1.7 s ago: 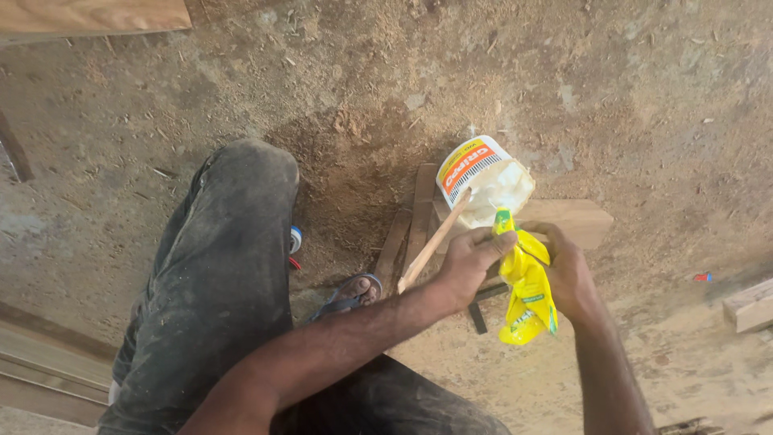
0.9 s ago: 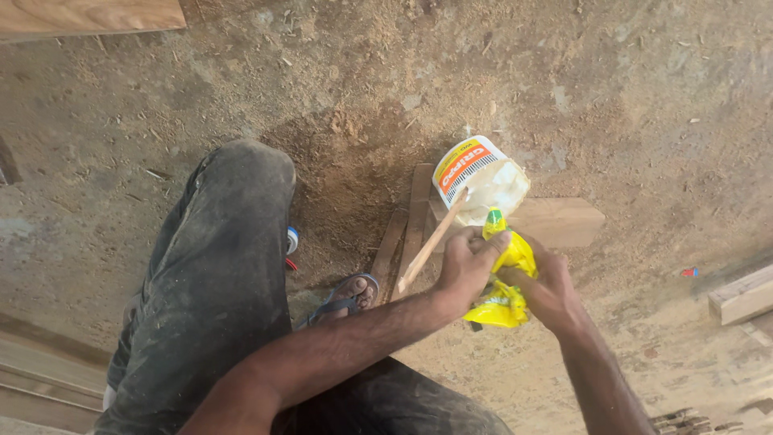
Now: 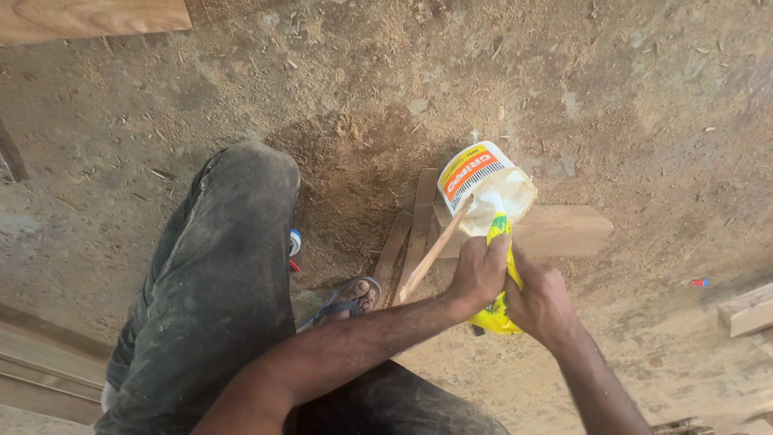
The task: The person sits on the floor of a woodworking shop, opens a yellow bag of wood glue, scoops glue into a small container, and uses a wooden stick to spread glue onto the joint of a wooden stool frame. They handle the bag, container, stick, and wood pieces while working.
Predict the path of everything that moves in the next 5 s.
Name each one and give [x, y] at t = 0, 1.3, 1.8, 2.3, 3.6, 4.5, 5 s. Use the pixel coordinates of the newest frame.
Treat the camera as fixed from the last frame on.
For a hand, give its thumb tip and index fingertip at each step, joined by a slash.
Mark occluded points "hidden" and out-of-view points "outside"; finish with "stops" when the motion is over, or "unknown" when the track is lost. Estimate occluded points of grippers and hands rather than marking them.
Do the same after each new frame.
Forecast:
yellow plastic glue bag: [506, 275] [507, 279] [525, 288] [554, 281] [481, 349] [528, 336] [508, 350]
left hand: [504, 237]/[503, 261] [500, 263]/[503, 280] [468, 261]/[474, 217] [465, 266]/[471, 231] [444, 357]/[465, 338] [530, 281]/[512, 291] [485, 344]/[506, 319]
right hand: [509, 272]/[506, 239] [516, 275]/[515, 245] [530, 272]/[529, 264] [557, 260]/[546, 242] [468, 371]/[488, 354] [538, 383]/[542, 383] [505, 375]/[524, 369]

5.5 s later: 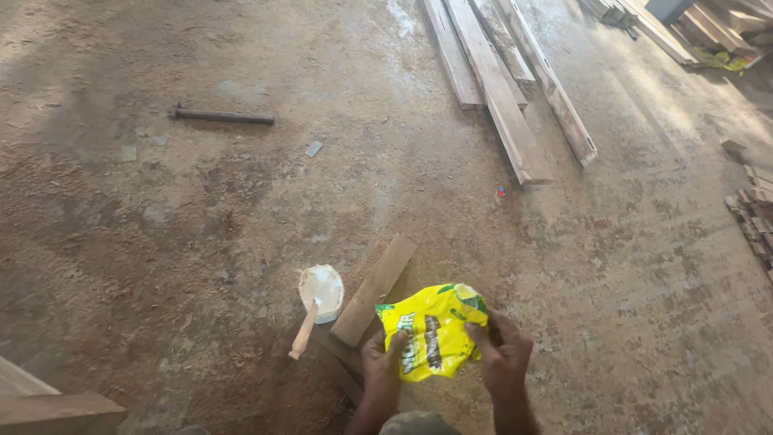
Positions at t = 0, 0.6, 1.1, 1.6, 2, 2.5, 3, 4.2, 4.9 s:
yellow plastic glue bag: [431, 331] [427, 331] [443, 317] [451, 325] [467, 324] [431, 327] [421, 334] [423, 355] [419, 351]
left hand: [404, 334]/[410, 331] [390, 361]/[404, 355] [398, 348]/[403, 355] [382, 329]/[392, 332] [388, 341]/[389, 352] [398, 358]/[397, 338] [378, 355]/[378, 341] [375, 346]/[383, 343] [389, 351]/[393, 333]
right hand: [474, 324]/[476, 307] [471, 315]/[468, 300] [486, 302]/[492, 294] [495, 301]/[494, 291] [520, 296]/[523, 291] [489, 315]/[484, 293] [486, 317]/[486, 308] [470, 350]/[470, 338] [456, 340]/[457, 341]

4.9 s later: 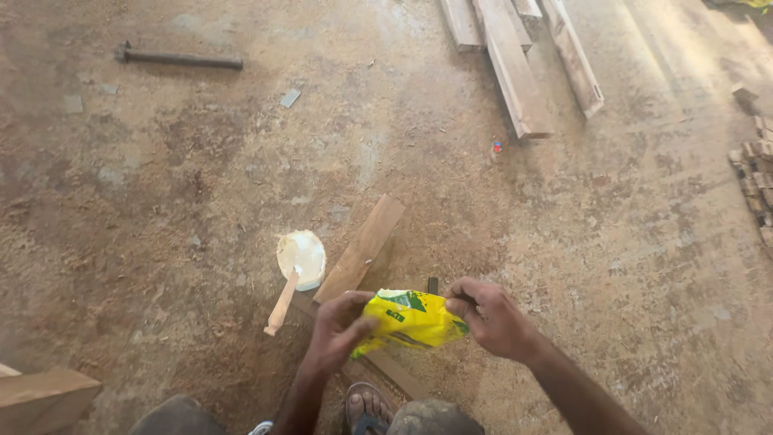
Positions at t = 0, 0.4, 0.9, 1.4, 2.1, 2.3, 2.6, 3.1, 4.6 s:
yellow plastic glue bag: [411, 319] [411, 310] [423, 307] [425, 256] [423, 266] [425, 267] [430, 261] [434, 262] [439, 268]
left hand: [380, 320]/[383, 301] [394, 314]/[394, 300] [391, 287]/[393, 278] [391, 288]/[417, 290] [385, 305]/[396, 298] [377, 302]/[391, 299] [361, 285]/[375, 284] [364, 295]/[369, 284] [397, 322]/[407, 308]
right hand: [449, 307]/[450, 308] [442, 301]/[452, 298] [472, 315]/[471, 313] [450, 278]/[444, 273] [481, 265]/[483, 259] [488, 259]/[491, 253] [496, 273]/[500, 262] [507, 257]/[509, 247] [491, 224]/[495, 221]

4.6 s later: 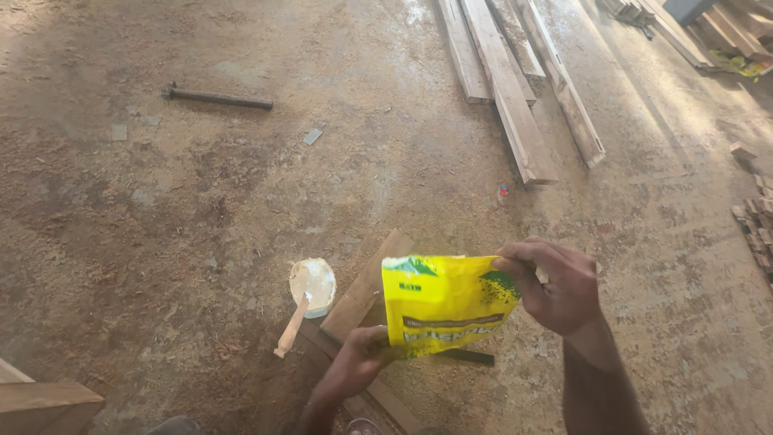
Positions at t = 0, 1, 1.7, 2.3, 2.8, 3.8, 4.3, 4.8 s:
yellow plastic glue bag: [447, 302] [404, 300] [377, 267] [366, 244] [374, 239] [326, 254] [358, 264] [382, 252]
left hand: [403, 356]/[413, 343] [386, 331]/[389, 302] [361, 351]/[360, 310] [346, 299]/[353, 291] [349, 286]/[353, 274] [350, 317]/[354, 301] [350, 320]/[359, 293] [365, 344]/[372, 302]
right hand: [497, 261]/[500, 259] [456, 339]/[452, 284] [400, 316]/[392, 307] [390, 302]/[377, 298] [360, 280]/[354, 270] [372, 320]/[361, 299] [359, 315]/[348, 300] [369, 303]/[364, 289]

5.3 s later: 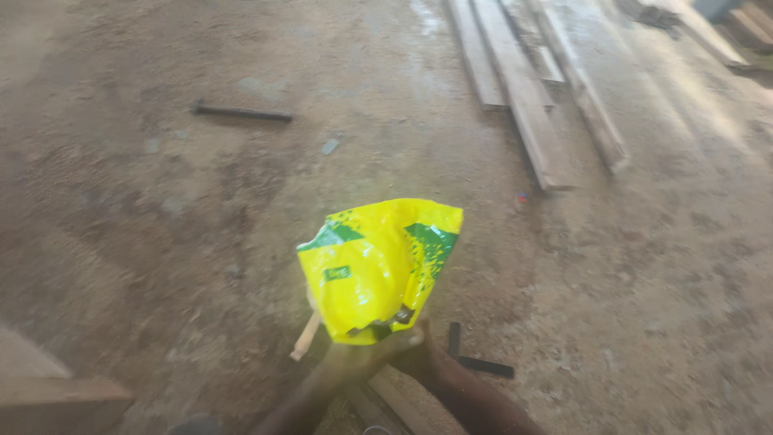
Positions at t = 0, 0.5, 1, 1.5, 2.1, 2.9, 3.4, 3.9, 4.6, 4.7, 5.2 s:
yellow plastic glue bag: [380, 268] [370, 212] [362, 208] [363, 213] [365, 263] [381, 275] [360, 261] [354, 249] [376, 272] stops
left hand: [409, 338]/[406, 303] [388, 269]/[381, 244] [372, 257]/[368, 239] [372, 268]/[367, 251] [386, 302]/[382, 281] [403, 311]/[404, 300] [389, 300]/[376, 289] [353, 274]/[357, 271] [391, 265]/[406, 268] [387, 263]/[405, 265] [387, 273]/[403, 279]
right hand: [372, 332]/[370, 310] [379, 291]/[375, 274] [364, 293]/[364, 263] [339, 232]/[342, 178] [395, 298]/[383, 225] [371, 306]/[376, 297] [350, 283]/[351, 274] unknown

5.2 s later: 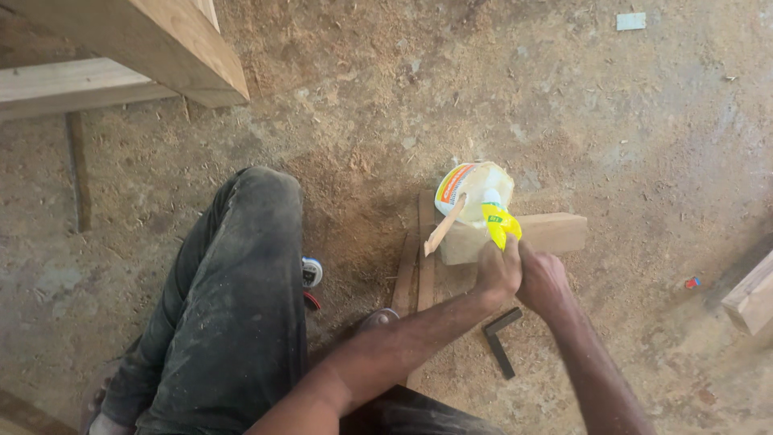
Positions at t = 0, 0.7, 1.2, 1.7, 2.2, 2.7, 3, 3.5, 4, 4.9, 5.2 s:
yellow plastic glue bag: [501, 225] [507, 233] [509, 231] [519, 236] [515, 238] [552, 252] [535, 258] [532, 254] [544, 251] [561, 231] [586, 220]
left hand: [513, 236]/[515, 251] [527, 237]/[541, 248] [515, 228]/[524, 250] [523, 229]/[532, 246] [508, 225]/[517, 249] [522, 233]/[544, 238] [523, 232]/[538, 244] [517, 226]/[531, 239] [514, 237]/[533, 246] [514, 248]/[522, 255] [507, 244]/[515, 247]
right hand: [510, 264]/[519, 253] [523, 261]/[516, 249] [524, 264]/[527, 259] [531, 266]/[536, 261] [530, 272]/[533, 268] [554, 263]/[549, 270] [542, 249]/[531, 269] [525, 264]/[531, 261] [544, 255]/[555, 254] [558, 222]/[579, 244] [578, 197]/[579, 231]

